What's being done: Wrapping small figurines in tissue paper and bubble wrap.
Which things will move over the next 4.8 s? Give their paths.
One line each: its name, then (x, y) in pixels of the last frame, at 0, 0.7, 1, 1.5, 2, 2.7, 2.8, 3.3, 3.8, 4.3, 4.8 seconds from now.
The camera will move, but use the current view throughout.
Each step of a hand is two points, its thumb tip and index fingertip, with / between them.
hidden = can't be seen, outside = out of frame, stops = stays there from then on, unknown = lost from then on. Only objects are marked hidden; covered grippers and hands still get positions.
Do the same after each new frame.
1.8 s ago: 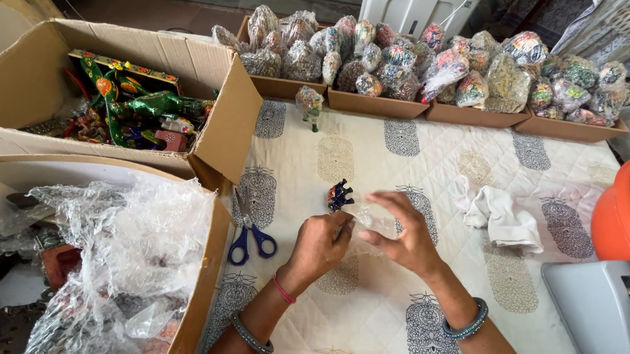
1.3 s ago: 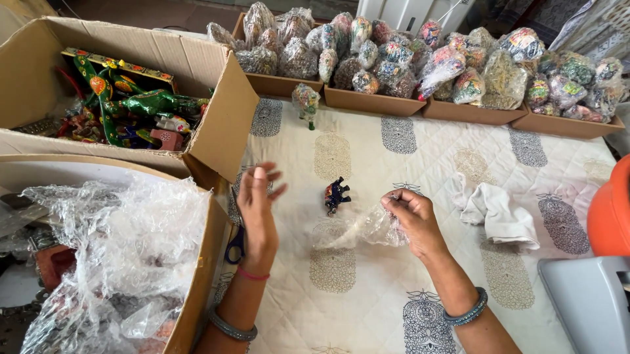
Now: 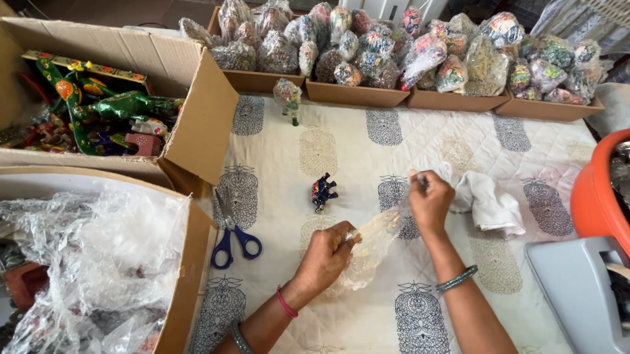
clear bubble wrap sheet: (368, 250) (357, 255) (348, 251) (332, 279) (344, 259) (351, 218) (353, 216) (363, 211) (358, 231) (355, 238) (359, 246)
small clear plastic scrap: (413, 187) (401, 177) (252, 186) (114, 228) hidden hidden hidden hidden hidden hidden hidden
left hand: (354, 240)/(353, 246) (346, 233)/(341, 232) (347, 235)/(343, 234) (337, 226)/(335, 217) (345, 228)/(350, 225) (331, 209)/(332, 212) (329, 209)/(328, 211) (328, 209)/(334, 223) (356, 226)/(354, 230) (355, 229)/(351, 222) (332, 209)/(331, 218)
right hand: (411, 179)/(409, 182) (410, 161)/(401, 153) (256, 179)/(256, 160) (115, 219)/(130, 211) (257, 174)/(250, 165) (373, 211)/(368, 209) (378, 210)/(374, 210) (386, 214)/(385, 208) (363, 235)/(355, 215) (358, 237)/(361, 227) (357, 243)/(357, 237)

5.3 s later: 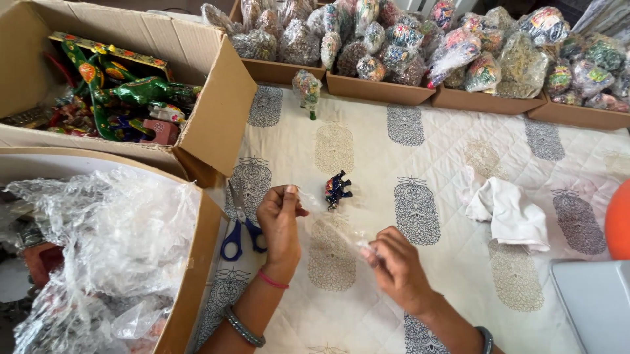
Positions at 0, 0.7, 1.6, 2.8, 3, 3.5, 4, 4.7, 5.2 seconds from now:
clear bubble wrap sheet: (370, 255) (399, 227) (388, 238) (377, 236) (376, 235) (378, 233) (379, 253) (381, 251) (378, 237)
strip of clear tape: (323, 213) (229, 218) hidden hidden hidden hidden hidden hidden hidden
left hand: (290, 186)/(296, 192) (211, 262)/(216, 248) (88, 231)/(76, 221) (369, 233)/(366, 221) (354, 221)/(349, 219) (344, 213)/(348, 218) (367, 235)/(373, 238) (371, 250)/(365, 237) (360, 230)/(353, 229)
right hand: (359, 256)/(369, 256) (408, 212)/(401, 217) (393, 217)/(389, 222) (400, 221)/(397, 222) (400, 234)/(400, 227) (412, 220)/(417, 213) (403, 227)/(404, 202) (394, 230)/(391, 230) (408, 215)/(402, 216)

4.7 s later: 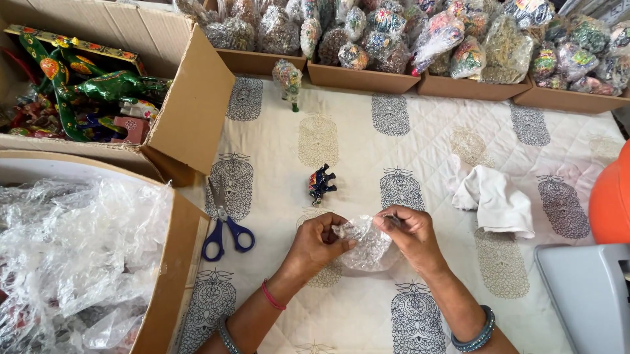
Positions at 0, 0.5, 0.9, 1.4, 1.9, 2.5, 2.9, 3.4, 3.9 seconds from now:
dark blue elephant figurine: (321, 184) (321, 184) (321, 184) (321, 184) (321, 184) (321, 184) (317, 180) (348, 211) (348, 220)
clear bubble wrap sheet: (365, 244) (362, 230) (346, 224) (336, 220) (354, 218) (347, 226) (352, 226) (331, 217) (336, 216)
left hand: (355, 243)/(349, 230) (343, 224)/(336, 223) (320, 205)/(320, 210) (312, 197)/(314, 200) (322, 213)/(322, 217) (328, 224)/(318, 232) (322, 216)/(317, 227) (313, 208)/(299, 214) (329, 203)/(321, 192)
right hand: (378, 222)/(375, 222) (391, 206)/(385, 207) (363, 230)/(364, 212) (360, 230)/(360, 226) (389, 208)/(389, 204) (361, 220)/(359, 211) (321, 191)/(307, 176) (342, 220)/(348, 200) (348, 240)/(350, 212)

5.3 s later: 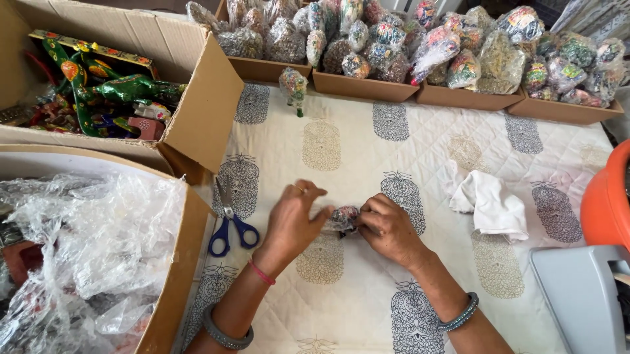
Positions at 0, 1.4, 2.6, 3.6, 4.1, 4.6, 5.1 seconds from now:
dark blue elephant figurine: (345, 219) (333, 193) (335, 198) (332, 196) (331, 193) (353, 201) (360, 198)
clear bubble wrap sheet: (345, 219) (340, 193) (338, 197) (340, 197) (337, 200) (355, 203) (363, 202)
left hand: (330, 208)/(321, 195) (342, 202)/(330, 184) (342, 204)/(339, 191) (342, 204)/(335, 192) (338, 197)/(333, 190) (354, 210)/(337, 178) (353, 218)/(336, 172)
right hand: (358, 229)/(359, 224) (368, 210)/(365, 202) (355, 219)/(352, 209) (357, 215)/(364, 193) (356, 215)/(352, 206) (365, 203)/(362, 189) (379, 192)/(370, 189)

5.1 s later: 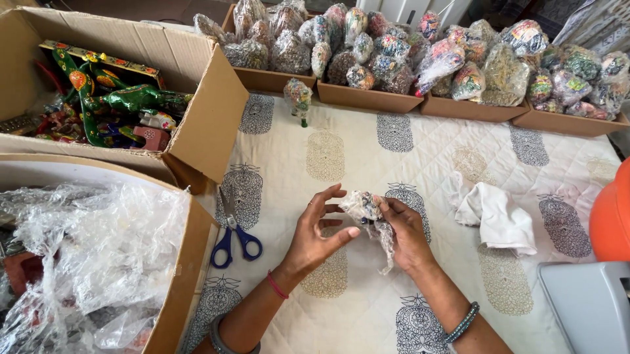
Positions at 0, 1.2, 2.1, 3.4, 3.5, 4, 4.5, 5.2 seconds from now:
clear bubble wrap sheet: (367, 214) (370, 217) (364, 216) (362, 219) (359, 218) (351, 213) (366, 208) (363, 213)
left hand: (358, 231)/(341, 184) (329, 209)/(337, 192) (353, 218)/(343, 210) (356, 229)/(353, 215) (353, 230)/(353, 217) (344, 222)/(328, 199) (336, 206)/(343, 199) (354, 219)/(353, 213)
right hand: (384, 205)/(375, 200) (388, 205)/(379, 202) (377, 208)/(373, 203) (373, 217)/(369, 207) (368, 219)/(365, 206) (355, 224)/(360, 196) (374, 215)/(378, 195) (367, 219)/(367, 201)

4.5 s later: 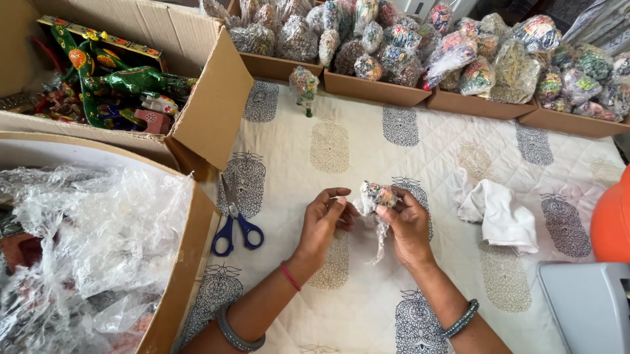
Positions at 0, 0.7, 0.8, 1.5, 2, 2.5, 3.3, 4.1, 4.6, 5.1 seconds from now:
dark blue elephant figurine: (377, 198) (370, 203) (368, 204) (345, 193) (345, 195) (351, 198) (361, 207) (355, 211) stops
clear bubble wrap sheet: (373, 203) (370, 207) (368, 207) (350, 198) (348, 199) (352, 201) (362, 209) stops
left hand: (343, 199)/(350, 193) (361, 213)/(359, 207) (360, 216)/(360, 205) (344, 203)/(339, 189) (345, 204)/(338, 191) (352, 208)/(345, 196) (359, 208)/(352, 203) (356, 205)/(359, 206) (364, 215)/(364, 204) (360, 215)/(360, 209)
right hand: (380, 210)/(385, 190) (373, 214)/(374, 195) (370, 217)/(372, 196) (365, 218)/(371, 200) (362, 221)/(358, 206) (362, 218)/(374, 200) (376, 213)/(366, 197) (372, 220)/(372, 212) (370, 222)/(375, 210) (379, 214)/(378, 198)

